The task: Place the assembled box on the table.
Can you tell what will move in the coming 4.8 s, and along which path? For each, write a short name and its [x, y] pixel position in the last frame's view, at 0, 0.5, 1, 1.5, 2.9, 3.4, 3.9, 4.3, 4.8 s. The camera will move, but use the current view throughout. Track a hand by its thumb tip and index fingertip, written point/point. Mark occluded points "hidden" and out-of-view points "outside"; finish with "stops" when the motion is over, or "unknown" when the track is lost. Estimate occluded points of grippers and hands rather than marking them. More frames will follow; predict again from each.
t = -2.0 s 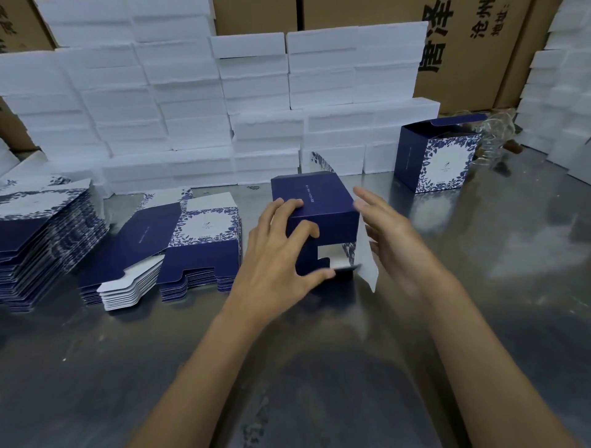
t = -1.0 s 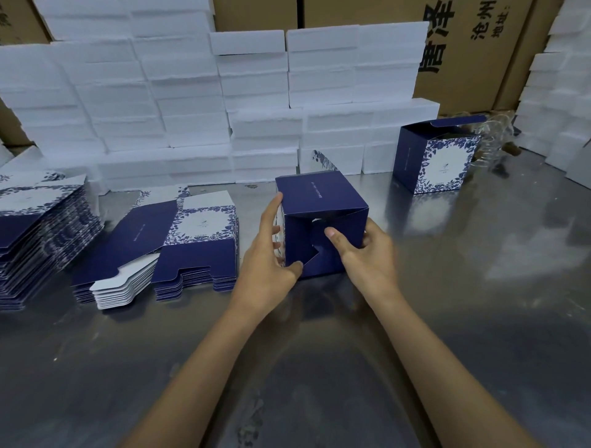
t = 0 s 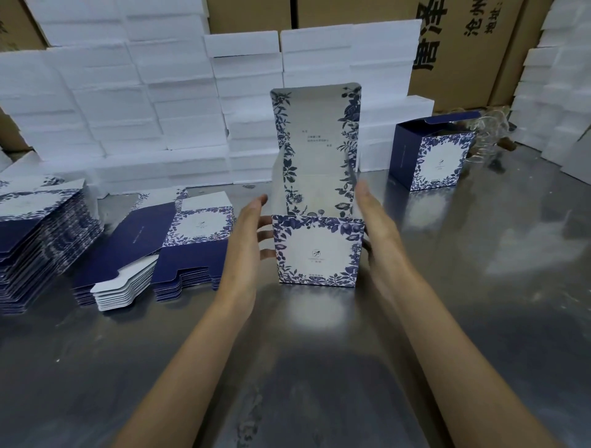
navy floral cardboard box: [318, 236] [326, 235] [326, 237] [323, 241] [323, 252] stops
left hand: [256, 200]/[270, 196] [291, 198]/[280, 218] [283, 198]/[274, 216] [275, 192]/[271, 192] [290, 210]/[290, 188] [265, 198]/[278, 190] [304, 185]/[303, 199] [296, 183]/[295, 197] [276, 185]/[276, 204]
right hand: [352, 186]/[347, 183] [329, 217]/[336, 193] [331, 218]/[340, 192] [355, 185]/[330, 188] [339, 191]/[366, 196] [362, 191]/[336, 188] [308, 188]/[311, 204] [321, 188]/[324, 198] [343, 185]/[348, 196]

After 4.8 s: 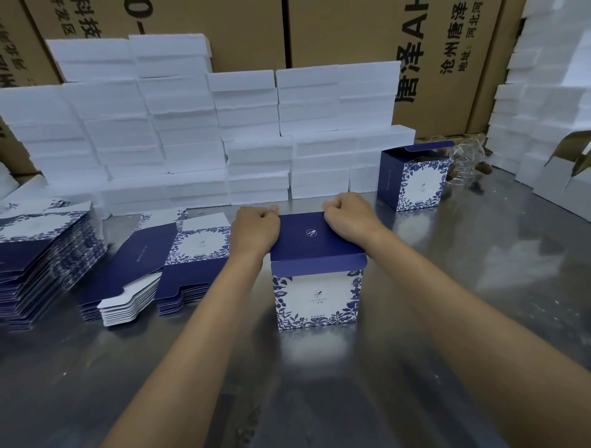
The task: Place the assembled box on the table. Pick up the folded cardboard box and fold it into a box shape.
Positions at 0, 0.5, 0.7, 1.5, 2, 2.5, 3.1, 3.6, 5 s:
navy floral cardboard box: [317, 270] [316, 267] [318, 268] [321, 261] [380, 244] [451, 205] [447, 191] [441, 194] [441, 194]
navy floral cardboard box: [171, 253] [171, 253] [171, 253] [171, 253] [171, 253] [171, 253] [171, 253] [171, 253] [273, 184]
left hand: [272, 207]/[272, 225] [291, 201]/[294, 206] [312, 251]/[304, 237] [304, 257]/[310, 237] [368, 238]/[369, 216] [441, 193]/[444, 178] [436, 177]/[428, 157] [318, 228]/[318, 222] [237, 230]/[165, 208]
right hand: [332, 207]/[336, 217] [297, 245]/[308, 227] [312, 263]/[307, 237] [332, 252]/[328, 233] [358, 260]/[364, 227] [434, 209]/[447, 180] [425, 199]/[445, 161] [311, 246]/[308, 228] [333, 219]/[329, 202]

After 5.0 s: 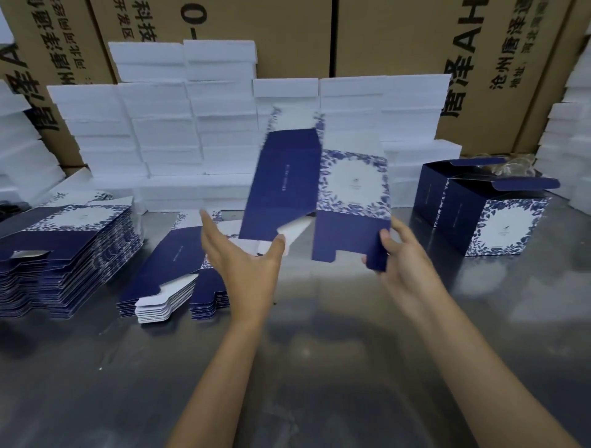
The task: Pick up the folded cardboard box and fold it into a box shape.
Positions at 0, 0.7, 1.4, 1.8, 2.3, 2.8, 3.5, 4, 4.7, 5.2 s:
navy floral cardboard box: [317, 192] [346, 231] [334, 243] [332, 275] [349, 247] [331, 260] stops
left hand: [279, 238]/[210, 209] [279, 275]/[320, 228] [291, 250]/[288, 235] [282, 241]/[272, 238] [338, 277]/[312, 229] [336, 268]/[320, 233] [316, 268]/[314, 233] [323, 266]/[320, 234] stops
right hand: [379, 234]/[375, 216] [383, 238]/[364, 238] [387, 261]/[375, 250] [384, 250]/[368, 257] [400, 251]/[389, 252] [353, 270]/[356, 243] [350, 301]/[375, 304] [352, 300]/[375, 307] [353, 291]/[381, 299] [359, 270]/[386, 284]

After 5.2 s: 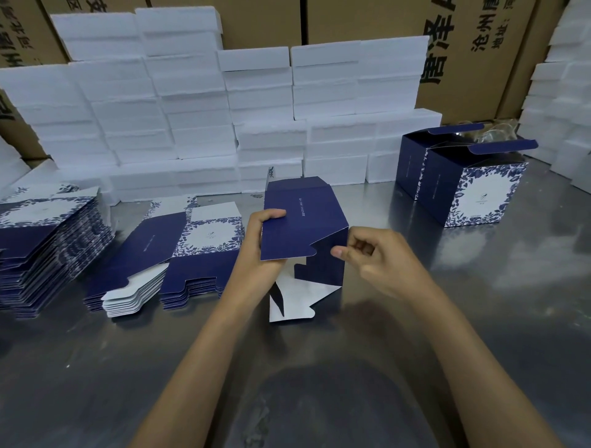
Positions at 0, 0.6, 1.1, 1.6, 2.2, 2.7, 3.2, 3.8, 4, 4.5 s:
navy floral cardboard box: [306, 241] [311, 239] [317, 241] [317, 242] [310, 232] [324, 223] [305, 229] [318, 236] [316, 236] [317, 241]
left hand: [296, 248]/[287, 212] [315, 287]/[298, 209] [312, 244]/[314, 225] [306, 237]/[310, 226] [280, 223]/[272, 198] [313, 266]/[308, 260] [243, 226]/[245, 245] [313, 240]/[307, 217] [314, 239]/[307, 217] [310, 232]/[312, 222]
right hand: [332, 248]/[359, 261] [321, 241]/[325, 211] [320, 239]/[322, 220] [321, 235]/[322, 224] [353, 204]/[353, 194] [371, 218]/[349, 196] [327, 242]/[323, 214] [332, 236]/[331, 207] [326, 240]/[321, 218] [322, 236]/[324, 224]

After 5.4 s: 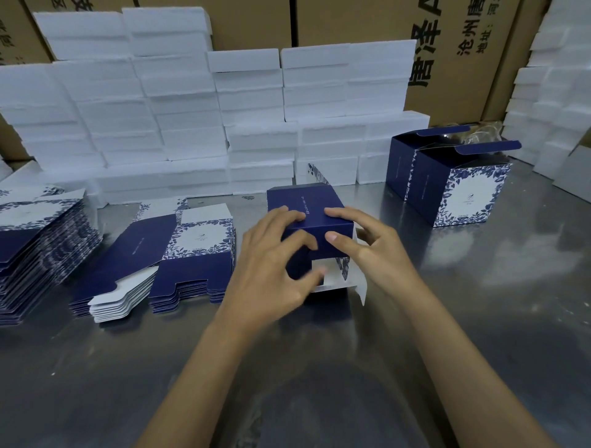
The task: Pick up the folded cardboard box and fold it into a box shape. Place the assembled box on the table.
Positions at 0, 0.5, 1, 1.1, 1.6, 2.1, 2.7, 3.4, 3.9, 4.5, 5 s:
navy floral cardboard box: [310, 236] [305, 234] [315, 233] [317, 232] [315, 231] [303, 226] [318, 253] [321, 257] stops
left hand: [323, 267]/[311, 248] [307, 263]/[303, 243] [303, 275]/[275, 213] [305, 275]/[277, 213] [288, 253]/[282, 214] [271, 227]/[255, 207] [285, 221]/[280, 236] [279, 212]/[265, 225] [269, 203]/[261, 215] [283, 207]/[273, 205] [282, 209]/[276, 202]
right hand: [328, 234]/[327, 207] [346, 264]/[329, 226] [323, 241]/[331, 231] [328, 239]/[333, 235] [330, 223]/[330, 234] [356, 234]/[352, 212] [325, 227]/[328, 213] [333, 233]/[332, 222] [328, 237]/[328, 231] [345, 213]/[347, 247] [342, 210]/[372, 217]

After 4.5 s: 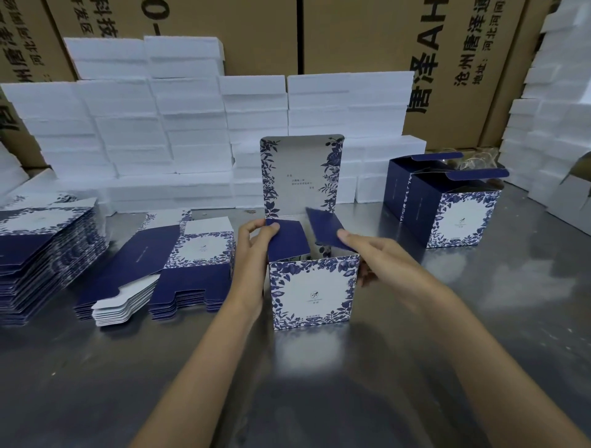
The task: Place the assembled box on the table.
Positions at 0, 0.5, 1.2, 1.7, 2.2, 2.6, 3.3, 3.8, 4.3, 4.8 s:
navy floral cardboard box: [311, 274] [313, 275] [308, 282] [315, 281] [318, 283] [319, 283] [325, 272] [334, 270] [450, 260] [494, 237]
left hand: [280, 224]/[271, 221] [279, 226]/[274, 219] [275, 230]/[270, 206] [287, 220]/[293, 220] [286, 219]/[295, 227] [277, 225]/[280, 225] [322, 265]/[320, 255] [311, 265]/[314, 249] [419, 252]/[428, 235] [467, 223]/[484, 211]
right hand: [337, 233]/[339, 264] [336, 229]/[362, 237] [346, 191]/[330, 190] [319, 224]/[308, 221] [314, 220]/[309, 232] [314, 216]/[313, 220] [326, 270]/[327, 255] [345, 261]/[343, 247] [419, 267]/[431, 239] [464, 239]/[482, 210]

